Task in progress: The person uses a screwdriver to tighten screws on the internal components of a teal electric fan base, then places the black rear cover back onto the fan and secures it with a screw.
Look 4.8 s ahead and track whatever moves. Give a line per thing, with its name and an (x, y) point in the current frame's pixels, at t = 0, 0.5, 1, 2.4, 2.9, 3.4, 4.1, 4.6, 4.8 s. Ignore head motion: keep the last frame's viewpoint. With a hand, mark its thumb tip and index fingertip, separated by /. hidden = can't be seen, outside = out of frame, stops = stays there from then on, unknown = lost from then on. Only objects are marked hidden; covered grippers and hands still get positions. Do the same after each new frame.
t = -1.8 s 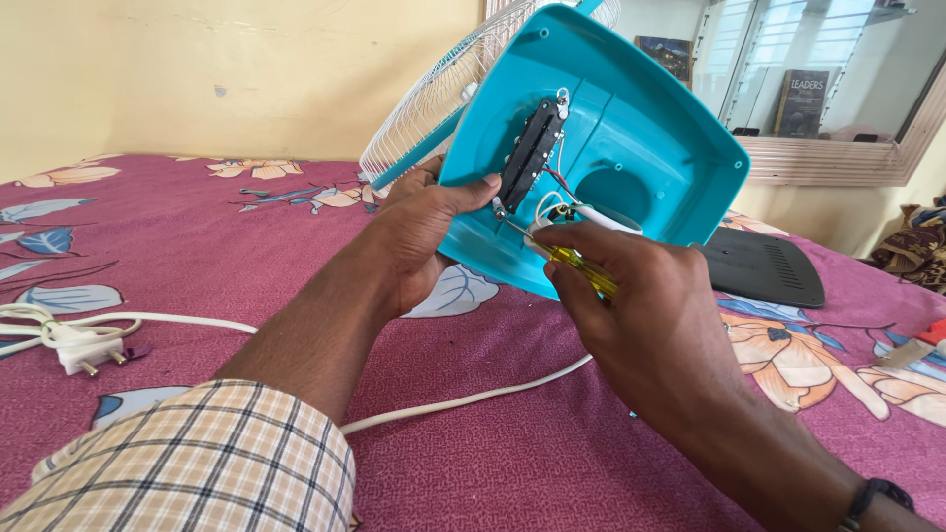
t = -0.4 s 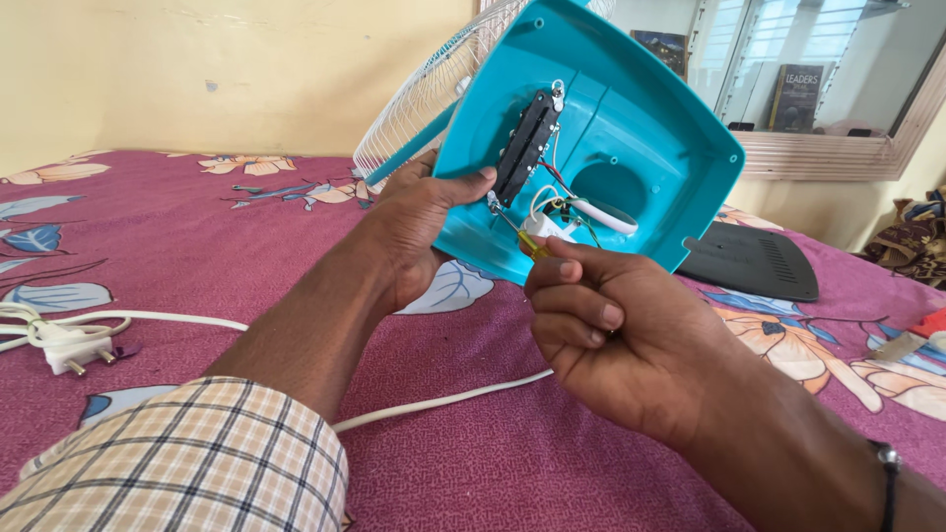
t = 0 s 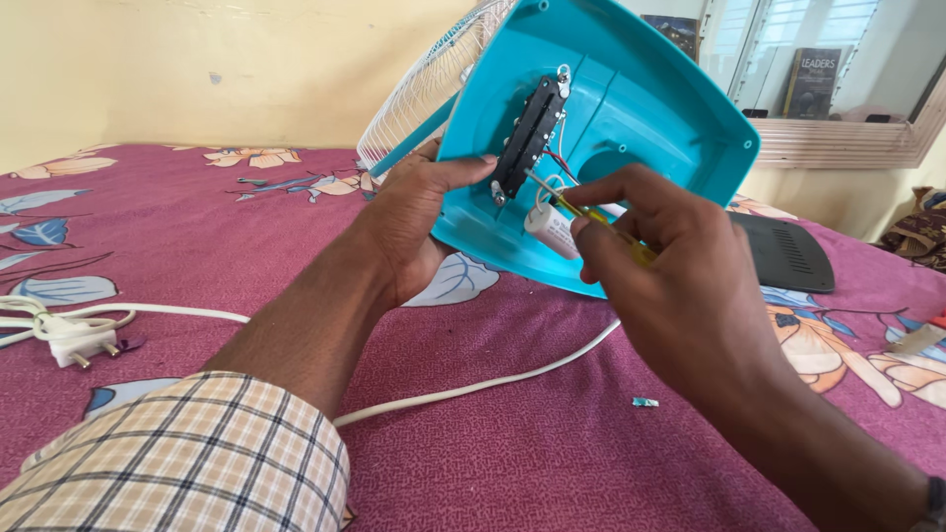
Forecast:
teal electric fan: (579, 136) (580, 126) (580, 127) (577, 123) stops
yellow-handled screwdriver: (594, 217) (565, 237) (560, 239) (575, 250) (565, 246) (560, 240) (566, 242) stops
left hand: (489, 159)/(497, 132) (484, 151)/(497, 132) (487, 154)/(501, 132) (501, 157)/(489, 125) (544, 153)/(517, 85) (531, 158)/(506, 107) (533, 150)/(506, 96) (527, 148)/(503, 92) (522, 147)/(501, 99)
right hand: (584, 226)/(575, 210) (548, 248)/(534, 216) (548, 250)/(534, 217) (568, 257)/(560, 227) (554, 253)/(544, 222) (551, 246)/(540, 220) (563, 251)/(547, 230) stops

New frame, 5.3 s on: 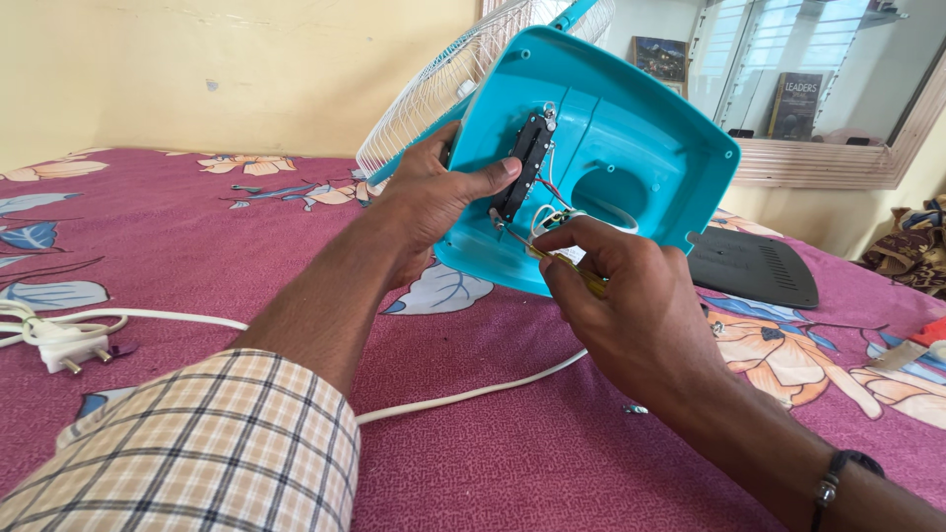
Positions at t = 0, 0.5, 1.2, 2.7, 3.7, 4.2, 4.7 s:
yellow-handled screwdriver: (559, 260) (545, 261) (527, 262) (530, 260) (529, 257) (537, 267) (551, 254)
right hand: (554, 266)/(542, 245) (531, 265)/(533, 259) (523, 271)/(535, 255) (532, 259)/(531, 268) (531, 264)/(532, 282) (554, 261)/(512, 264) (562, 274)/(543, 252)

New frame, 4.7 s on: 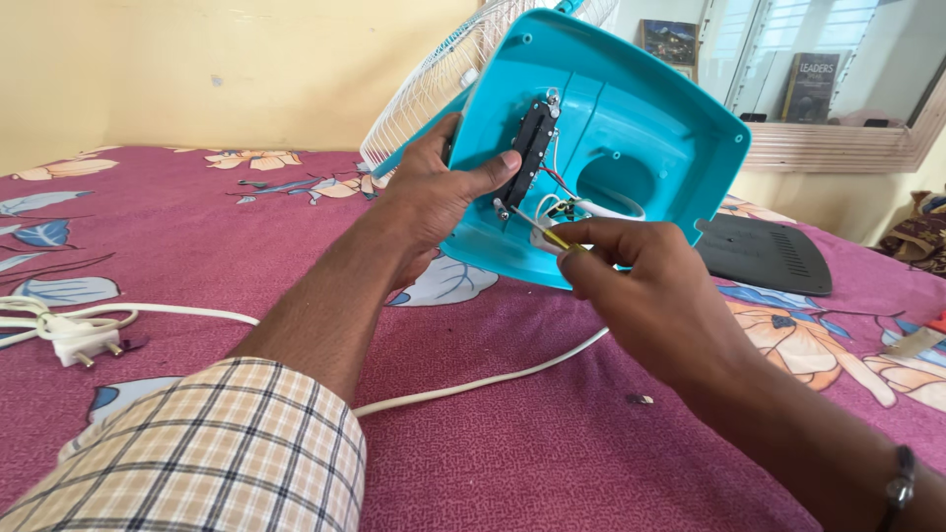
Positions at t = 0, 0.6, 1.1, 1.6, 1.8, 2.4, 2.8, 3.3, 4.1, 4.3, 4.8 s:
yellow-handled screwdriver: (557, 241) (563, 259) (562, 255) (528, 247) (521, 243) (563, 268) (558, 254) (560, 254) (556, 254) (559, 248) (564, 251)
right hand: (568, 261)/(549, 239) (549, 268)/(534, 232) (548, 264)/(535, 228) (521, 254)/(527, 254) (531, 247)/(528, 256) (563, 247)/(548, 257) (551, 268)/(537, 226) (547, 266)/(529, 224) (549, 269)/(544, 221) (552, 255)/(552, 241) (552, 256)/(548, 239)

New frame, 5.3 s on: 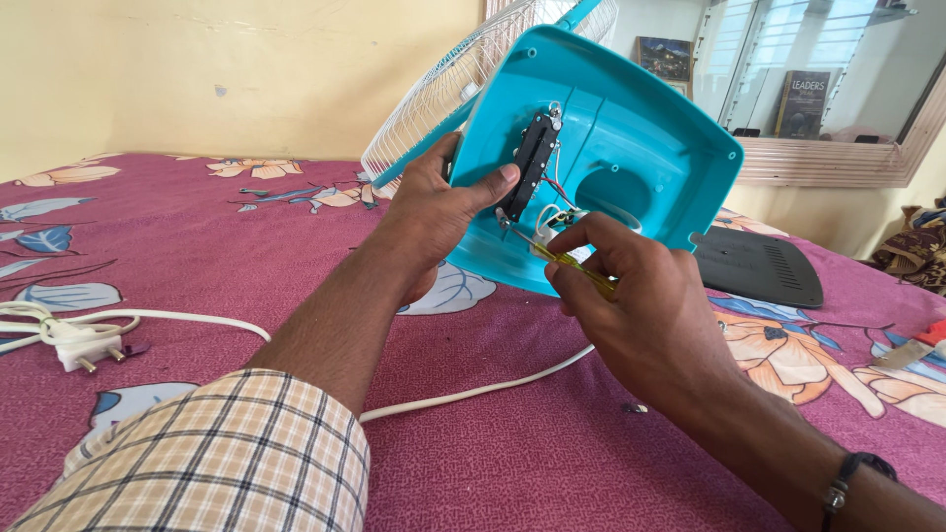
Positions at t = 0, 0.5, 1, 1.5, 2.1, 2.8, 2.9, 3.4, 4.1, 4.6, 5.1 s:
yellow-handled screwdriver: (565, 262) (560, 262) (546, 259) (540, 264) (570, 257) (564, 264) (563, 262) (556, 258) (535, 251) (544, 254) (569, 257)
left hand: (514, 176)/(478, 142) (514, 175)/(485, 141) (515, 177)/(483, 141) (518, 176)/(491, 139) (509, 169)/(499, 149) (502, 176)/(497, 165) (503, 177)/(496, 164) (502, 177)/(495, 164) (491, 204)/(485, 158) (493, 199)/(484, 159) (497, 176)/(495, 160)
right hand: (555, 268)/(555, 253) (549, 263)/(550, 255) (545, 265)/(532, 250) (552, 257)/(522, 256) (561, 265)/(571, 249) (547, 270)/(550, 249) (552, 272)/(558, 253) (549, 262)/(552, 258) (541, 253)/(537, 265) (568, 255)/(571, 262) (551, 267)/(556, 248)

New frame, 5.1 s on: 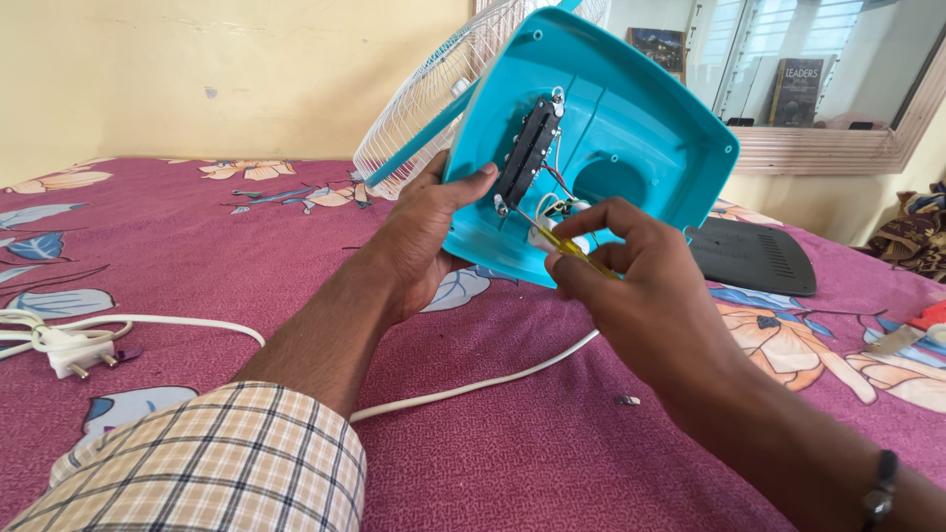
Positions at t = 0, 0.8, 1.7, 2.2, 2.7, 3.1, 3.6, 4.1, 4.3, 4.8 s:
yellow-handled screwdriver: (566, 248) (563, 253) (550, 243) (541, 244) (533, 238) (543, 251) (578, 250) (567, 250) (566, 250) (559, 253)
left hand: (492, 167)/(490, 151) (498, 183)/(492, 152) (501, 182)/(490, 150) (501, 183)/(492, 150) (501, 186)/(491, 152) (505, 183)/(491, 150) (482, 142)/(504, 149) (419, 114)/(487, 121) (419, 112)/(490, 125) (427, 112)/(474, 116)
right hand: (548, 258)/(553, 239) (555, 263)/(547, 235) (567, 243)/(550, 246) (557, 264)/(549, 253) (536, 248)/(546, 253) (560, 233)/(555, 243) (565, 256)/(555, 227) (555, 260)/(544, 228) (552, 262)/(541, 229) (540, 258)/(532, 234)

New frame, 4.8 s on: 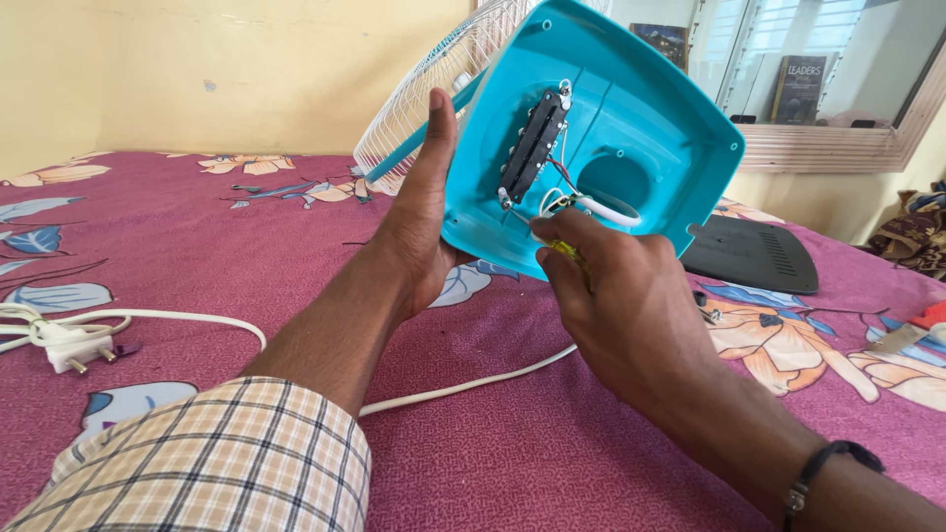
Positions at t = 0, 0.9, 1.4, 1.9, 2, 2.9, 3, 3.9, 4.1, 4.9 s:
yellow-handled screwdriver: (560, 247) (544, 241) (559, 239) (568, 240) (569, 240) (565, 244) (563, 239) (537, 243) (542, 243) (570, 250)
left hand: (428, 105)/(474, 110) (451, 102)/(480, 128) (507, 180)/(470, 149) (502, 177)/(484, 143) (501, 174)/(483, 144) (500, 159)/(495, 149) (483, 128)/(509, 145) (419, 112)/(500, 128) (429, 110)/(491, 123) (466, 153)/(459, 176)
right hand: (541, 252)/(533, 228) (564, 228)/(574, 248) (563, 251)/(543, 235) (553, 249)/(545, 222) (551, 245)/(542, 219) (549, 244)/(542, 227) (550, 241)/(538, 227) (546, 228)/(531, 230) (559, 243)/(539, 235) (562, 265)/(551, 222)

